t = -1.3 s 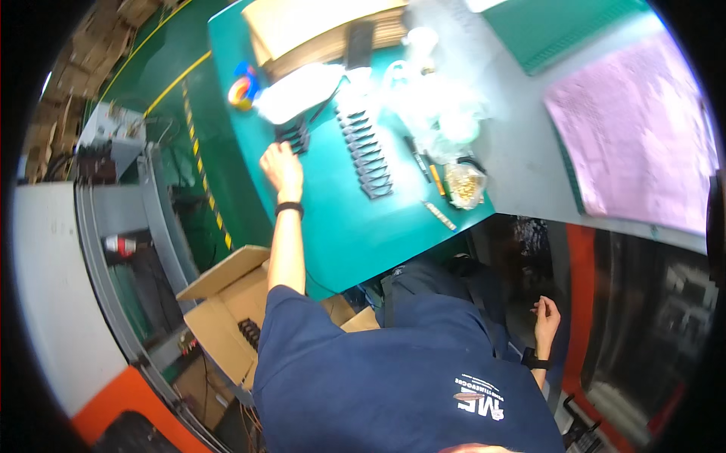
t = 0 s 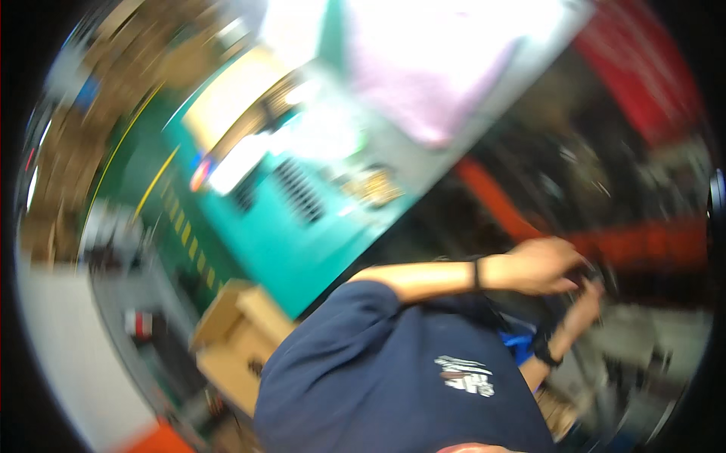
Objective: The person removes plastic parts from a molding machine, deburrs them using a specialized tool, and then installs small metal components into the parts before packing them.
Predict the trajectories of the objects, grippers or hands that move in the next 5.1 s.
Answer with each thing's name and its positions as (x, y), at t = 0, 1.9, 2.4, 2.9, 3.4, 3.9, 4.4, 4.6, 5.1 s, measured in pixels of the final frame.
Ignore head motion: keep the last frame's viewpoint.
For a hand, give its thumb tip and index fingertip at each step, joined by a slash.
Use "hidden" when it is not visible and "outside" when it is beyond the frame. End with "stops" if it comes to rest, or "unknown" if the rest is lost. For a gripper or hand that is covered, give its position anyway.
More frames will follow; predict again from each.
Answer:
orange sliding machine door: (618, 181) (616, 60) stops
pair of black curved plastic clamps: hidden hidden (626, 127) (633, 134) (607, 151) (584, 167) (563, 211) (503, 222) (285, 253)
black curved plastic clamp: hidden hidden hidden hidden hidden (660, 119) (665, 167) (665, 195) (342, 242)
black curved plastic clamp: hidden hidden hidden hidden hidden (660, 111) (663, 160) (661, 189) (338, 239)
left hand: (569, 287)/(578, 262) (583, 212)/(578, 213) (569, 186)/(564, 191) (581, 191)/(578, 192) (595, 150)/(598, 154) (584, 177)/(585, 179) (569, 234)/(555, 236) (509, 244)/(490, 245) (292, 257)/(286, 257)
right hand: (590, 288)/(583, 278) (610, 265)/(613, 254) (622, 136)/(626, 133) (634, 142)/(639, 140) (610, 191)/(614, 168) (655, 124)/(658, 121) (658, 129)/(660, 126) (666, 185)/(662, 176) (353, 245)/(359, 244)

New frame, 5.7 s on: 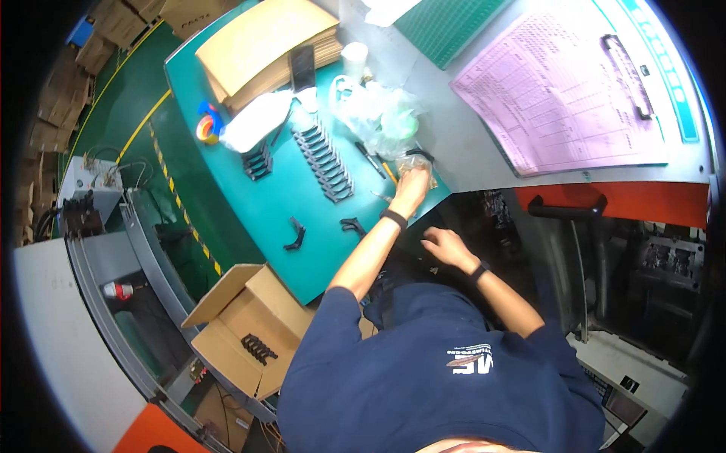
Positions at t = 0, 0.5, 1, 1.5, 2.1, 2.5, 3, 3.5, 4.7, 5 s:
handful of small brass inserts: hidden (412, 174) (513, 242) (600, 301) (567, 325) (572, 326) (572, 326) (573, 326) (618, 311) (612, 307)
left hand: (420, 179)/(422, 174) (414, 179)/(413, 175) (506, 242)/(519, 239) (618, 300)/(624, 301) (680, 236)/(679, 234) (683, 240)/(684, 237) (682, 244)/(682, 242) (679, 245)/(676, 245) (619, 312)/(622, 311) (663, 278)/(661, 276)
right hand: (424, 242)/(427, 236) (479, 257)/(478, 256) (516, 231)/(496, 241) (595, 289)/(592, 282) (575, 323)/(573, 314) (579, 325)/(577, 317) (580, 324)/(577, 317) (581, 324)/(579, 317) (620, 307)/(624, 299) (618, 310)/(622, 300)

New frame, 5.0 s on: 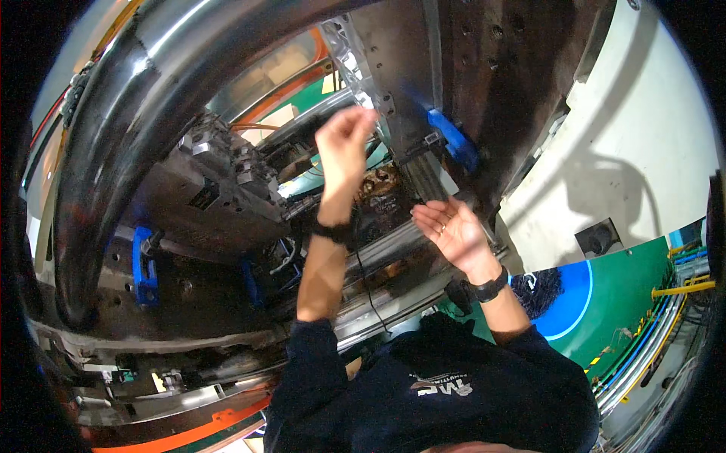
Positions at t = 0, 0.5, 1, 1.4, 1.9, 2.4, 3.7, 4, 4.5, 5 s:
handful of small brass inserts: (441, 228) (451, 245) (451, 247) (435, 250) (441, 218) (437, 231) (443, 247) (435, 217) (425, 218) (426, 223)
left hand: (371, 114)/(372, 114) (329, 37)/(332, 38) (326, 38)/(332, 39) (312, 49)/(331, 48) (427, 231)/(431, 226) (378, 135)/(378, 134) (328, 67)/(343, 68) (414, 194)/(413, 188) (416, 229)/(419, 224) (381, 147)/(384, 148)
right hand: (454, 197)/(432, 203) (460, 217)/(442, 226) (460, 219)/(442, 228) (443, 221)/(425, 232) (447, 187)/(422, 192) (447, 201)/(426, 209) (452, 218)/(433, 227) (451, 188)/(429, 195) (433, 188)/(408, 196) (439, 194)/(418, 203)

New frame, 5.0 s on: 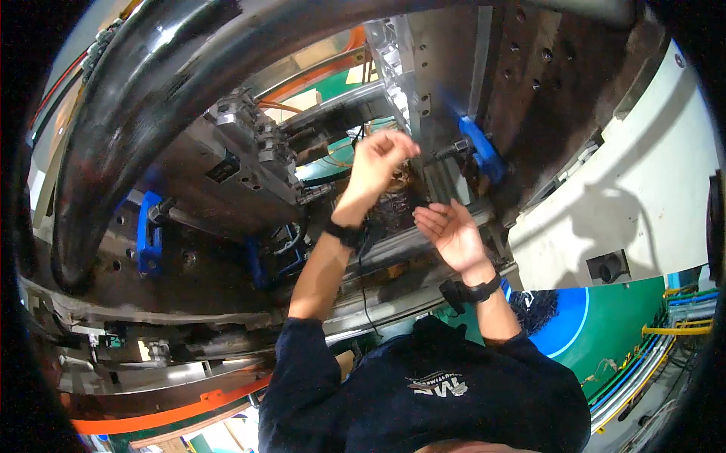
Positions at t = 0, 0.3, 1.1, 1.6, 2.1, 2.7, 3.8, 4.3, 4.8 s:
orange sliding machine door: (176, 413) (176, 413) (176, 413) (176, 413) (176, 413) (227, 375) (380, 297) (338, 347) (338, 347)
handful of small brass inserts: (440, 228) (438, 245) (446, 252) (439, 264) (400, 305) (397, 369) (443, 332) (398, 352) (288, 385)
left hand: (408, 146)/(410, 148) (382, 77)/(383, 76) (385, 69)/(385, 69) (394, 88)/(389, 70) (349, 360)/(347, 354) (286, 382)/(272, 378) (516, 313)/(523, 296) (395, 386)/(390, 383) (342, 431)/(340, 432)
right hand: (456, 201)/(435, 207) (452, 218)/(434, 225) (455, 224)/(437, 232) (448, 237)/(429, 245) (398, 287)/(386, 297) (396, 368)/(387, 367) (445, 324)/(441, 329) (388, 360)/(379, 363) (277, 386)/(278, 387)

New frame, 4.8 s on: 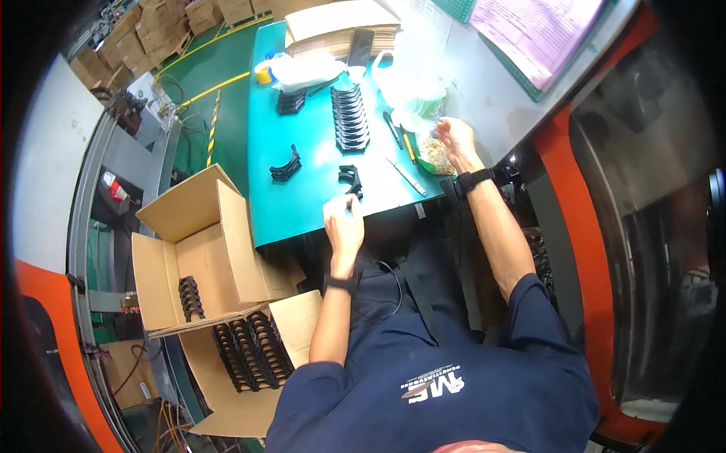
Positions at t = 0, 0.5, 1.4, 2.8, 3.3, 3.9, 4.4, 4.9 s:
black curved plastic clamp: (355, 190) (366, 184) (419, 226) (428, 256) (429, 257) (432, 265) (417, 252) (406, 251)
deburring knife with taped handle: (407, 177) (398, 169) (461, 219) (479, 252) (489, 262) (471, 246) (476, 266) (459, 259)
left hand: (357, 202)/(352, 199) (370, 194)/(362, 183) (425, 246)/(389, 193) (417, 275)/(384, 226) (417, 273)/(387, 234) (401, 268)/(393, 240) (393, 258)/(379, 228) (403, 253)/(394, 227)
right hand: (445, 119)/(439, 119) (400, 170)/(398, 159) (438, 216)/(432, 221) (449, 258)/(444, 239) (443, 275)/(448, 241) (461, 250)/(444, 250) (443, 278)/(443, 242) (422, 269)/(416, 252)

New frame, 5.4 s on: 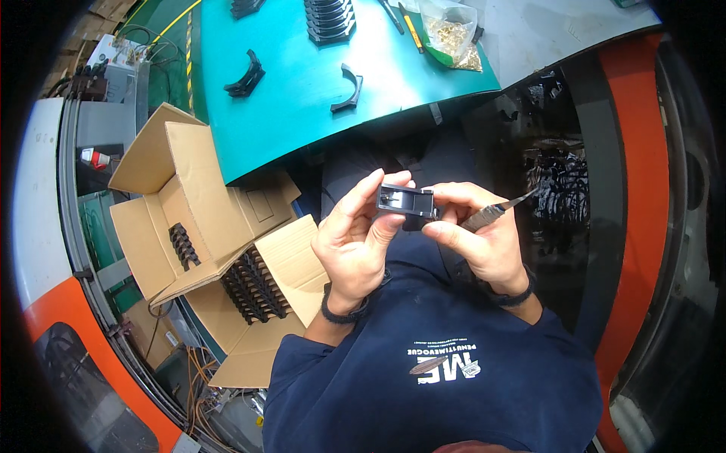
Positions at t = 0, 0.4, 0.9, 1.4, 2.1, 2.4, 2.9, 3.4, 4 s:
black curved plastic clamp: (406, 203) (407, 204) (446, 215) (442, 202) (429, 206) (426, 203) (431, 207) (424, 210) (417, 202)
deburring knife with taped handle: (485, 215) (482, 220) (474, 196) (462, 198) (511, 195) (509, 217) (506, 211) (491, 201) (501, 206)
left hand: (405, 218)/(377, 169) (407, 220)/(381, 172) (375, 209)/(394, 186) (388, 202)/(396, 178) (391, 216)/(370, 175) (390, 217)/(368, 181) (392, 218)/(362, 177) (385, 215)/(362, 183) (378, 211)/(362, 176)
right hand: (429, 231)/(426, 199) (427, 233)/(423, 198) (467, 210)/(423, 196) (461, 194)/(420, 200) (511, 192)/(443, 187) (483, 241)/(451, 184) (464, 216)/(456, 177) (464, 190)/(444, 195) (449, 210)/(449, 180)

